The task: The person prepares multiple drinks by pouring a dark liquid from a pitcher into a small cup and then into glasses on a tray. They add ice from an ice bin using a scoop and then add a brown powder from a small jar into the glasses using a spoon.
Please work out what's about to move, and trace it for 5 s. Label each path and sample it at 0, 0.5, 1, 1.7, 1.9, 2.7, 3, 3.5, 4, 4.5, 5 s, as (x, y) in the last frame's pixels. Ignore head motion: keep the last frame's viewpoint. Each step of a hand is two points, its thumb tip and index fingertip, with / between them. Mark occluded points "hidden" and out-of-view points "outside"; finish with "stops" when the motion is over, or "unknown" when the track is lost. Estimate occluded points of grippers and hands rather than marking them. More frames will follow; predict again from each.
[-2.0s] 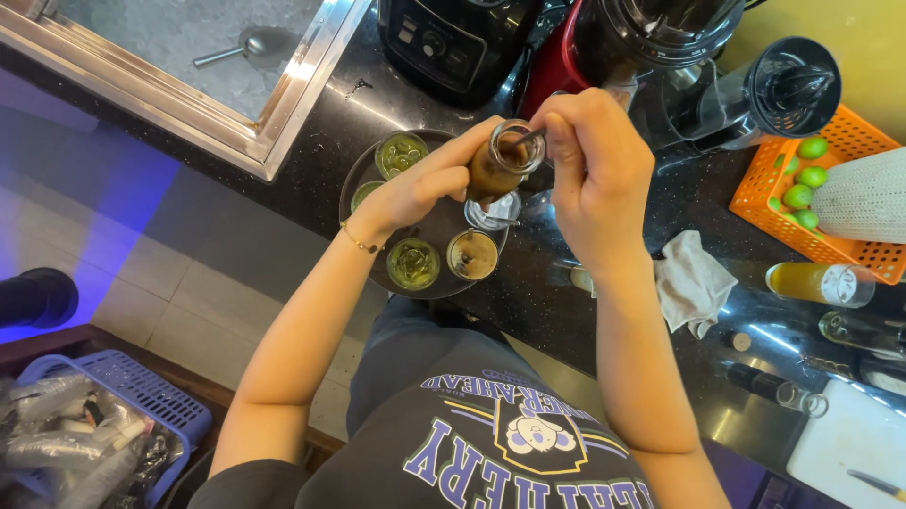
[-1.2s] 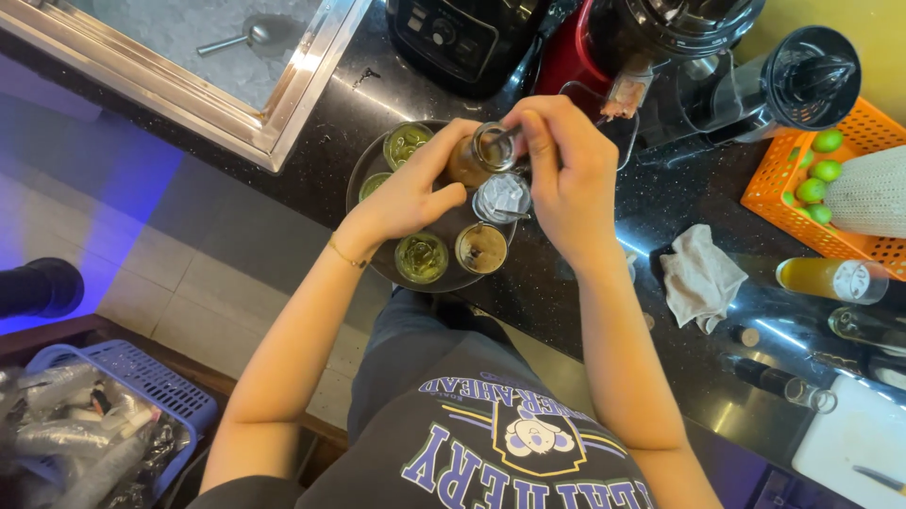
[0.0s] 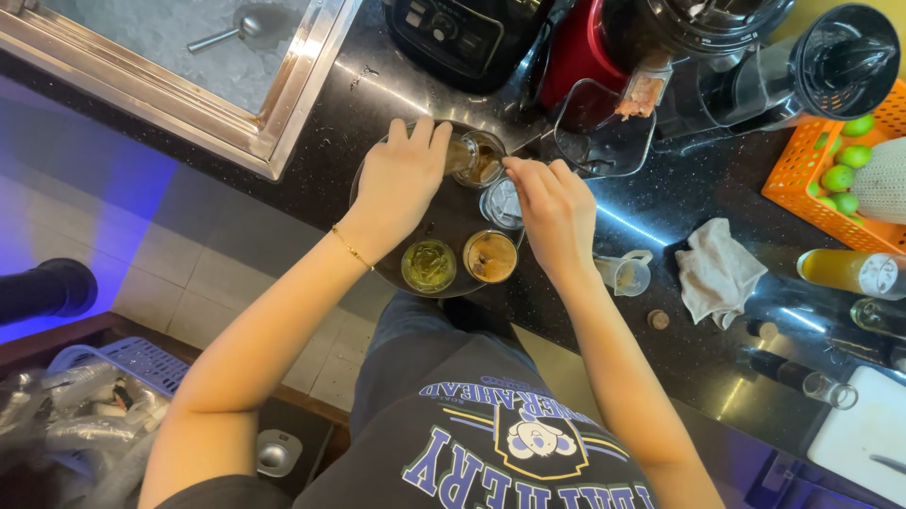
small glass bottle of milky coffee: (454, 153) (474, 144) (441, 142) (578, 273) (588, 267) (615, 280) stops
small glass bottle of dark coffee: (804, 379) (804, 379) (804, 379) (804, 379) (815, 353) (777, 338) (629, 304) (485, 272) (532, 230) (648, 227) (737, 214)
long metal spoon: (518, 150) (500, 142) (515, 151) (515, 151) (515, 151) (515, 151) (515, 151) (515, 151) hidden hidden hidden
long metal spoon: (514, 219) (514, 219) (514, 219) hidden hidden hidden hidden (538, 215) (624, 211) (630, 234) (685, 225)
left hand: (425, 166)/(437, 125) (455, 141)/(462, 126) (450, 179)/(441, 123) (563, 289)/(575, 252) (575, 284)/(581, 246) (662, 358)/(701, 302) (566, 319)/(571, 269) (469, 284)/(452, 238) (504, 252)/(499, 202) (572, 256)/(591, 200) (636, 253)/(660, 201)
right hand: (509, 175)/(508, 162) (502, 149)/(507, 144) (541, 199)/(553, 161) (738, 370)/(784, 401) (783, 343)/(830, 368) (651, 344)/(691, 303) (583, 284)/(613, 216) (563, 212)/(564, 202) (692, 237)/(683, 237) (655, 254)/(678, 238) (672, 248)/(696, 233)

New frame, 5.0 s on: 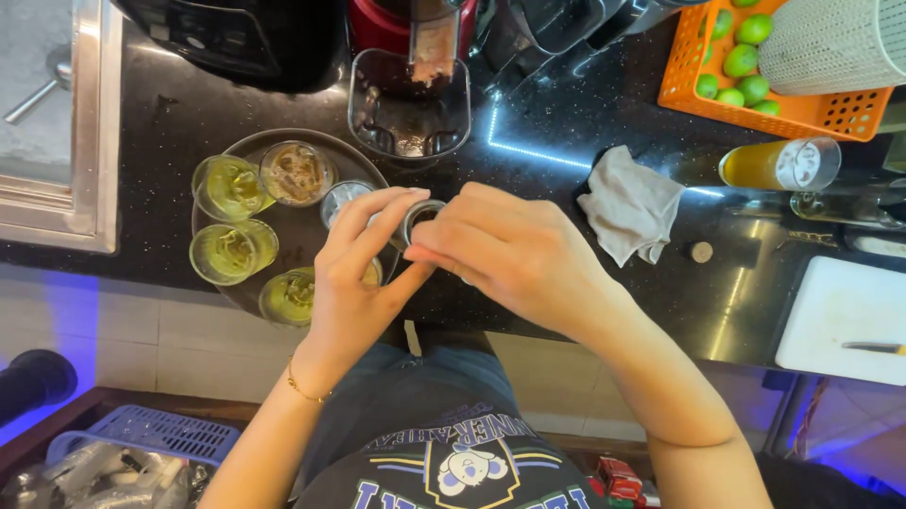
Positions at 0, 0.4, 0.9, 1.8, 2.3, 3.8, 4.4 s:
small glass bottle of dark coffee: (419, 223) (461, 232) (260, 349) outside outside (329, 206) (370, 183)
long metal spoon: (414, 240) (469, 220) (233, 332) outside outside (415, 195) (430, 184)
left hand: (431, 255)/(420, 195) (474, 254)/(467, 178) (354, 323)/(343, 210) outside outside (376, 224)/(357, 169) (369, 211)/(374, 158)
right hand: (415, 260)/(427, 239) (462, 206)/(479, 183) (198, 223)/(229, 209) outside outside (476, 180)/(467, 173) (454, 208)/(452, 187)

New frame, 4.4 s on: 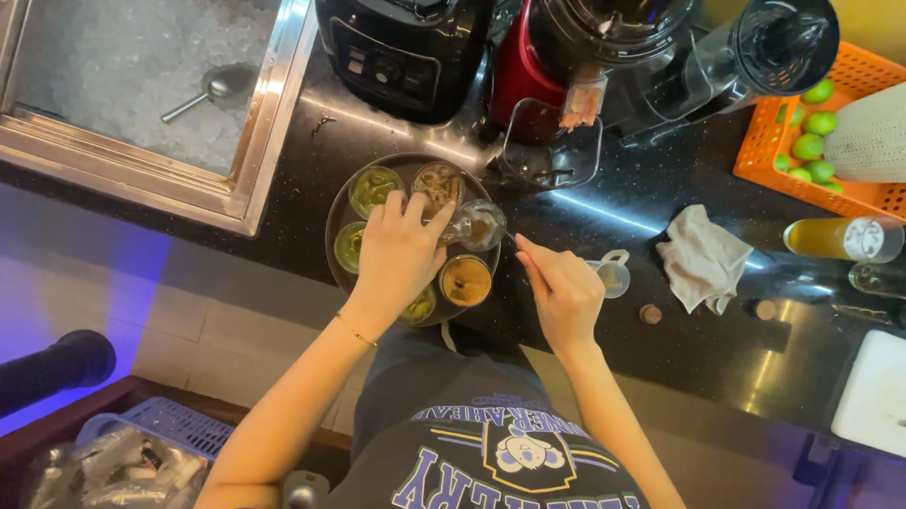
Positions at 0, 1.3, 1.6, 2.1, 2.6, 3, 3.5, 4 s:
small glass bottle of dark coffee: (456, 226) (408, 256) (540, 310) (592, 230) (582, 213) (571, 212) stops
left hand: (439, 248)/(453, 203) (424, 278)/(405, 226) (541, 346)/(554, 293) (395, 327)/(389, 316) (358, 290)/(336, 280) (367, 280)/(356, 277) (362, 291)/(352, 288) (353, 283)/(358, 283)
right hand: (520, 255)/(522, 237) (487, 242)/(502, 200) (508, 330)/(542, 273) (582, 254)/(591, 217) (585, 244)/(583, 197) (617, 234)/(627, 207) (544, 230)/(538, 221) (487, 205)/(490, 192)

